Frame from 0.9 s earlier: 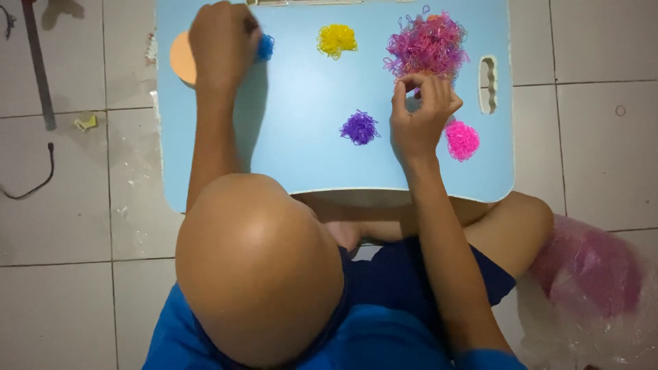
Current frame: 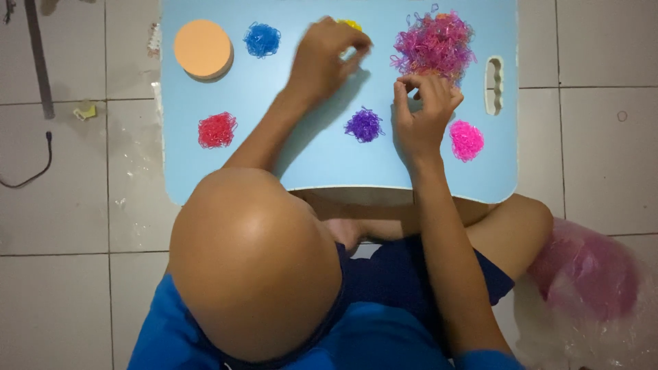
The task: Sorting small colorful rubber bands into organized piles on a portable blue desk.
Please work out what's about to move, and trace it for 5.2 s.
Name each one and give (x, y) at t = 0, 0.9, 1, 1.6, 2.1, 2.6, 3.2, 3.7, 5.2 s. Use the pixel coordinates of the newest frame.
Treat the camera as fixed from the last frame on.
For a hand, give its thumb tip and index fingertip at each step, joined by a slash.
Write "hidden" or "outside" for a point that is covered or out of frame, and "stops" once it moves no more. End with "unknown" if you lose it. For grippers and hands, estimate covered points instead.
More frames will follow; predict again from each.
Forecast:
small pink rubber band: hidden hidden hidden hidden (406, 81) (407, 85) (406, 87) (479, 115) hidden
left hand: (364, 50)/(367, 45) (394, 127)/(395, 104) (394, 145)/(394, 118) (383, 72)/(386, 85) (381, 71)/(382, 83) (382, 72)/(384, 84) (383, 72)/(384, 83) (384, 74)/(384, 82) (382, 78)/(383, 85)
right hand: (398, 84)/(398, 84) (429, 78)/(419, 72) (428, 81)/(418, 72) (399, 87)/(406, 80) (408, 86)/(411, 75) (405, 94)/(410, 89) (408, 87)/(412, 85) (483, 118)/(485, 113) (468, 108)/(473, 93)

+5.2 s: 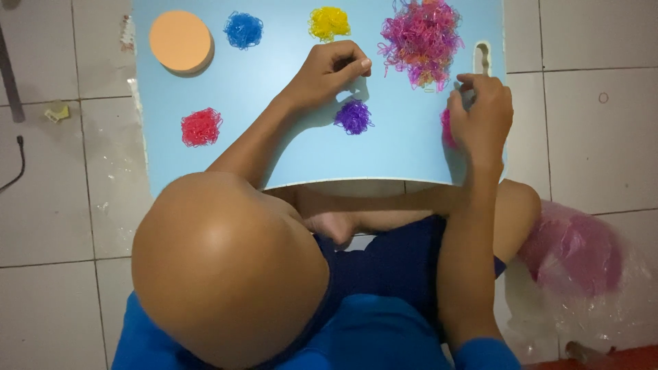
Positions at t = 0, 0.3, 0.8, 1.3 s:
right hand: (455, 96)/(460, 79) (441, 90)/(449, 76) (406, 84)/(429, 63) (429, 81)/(430, 75)

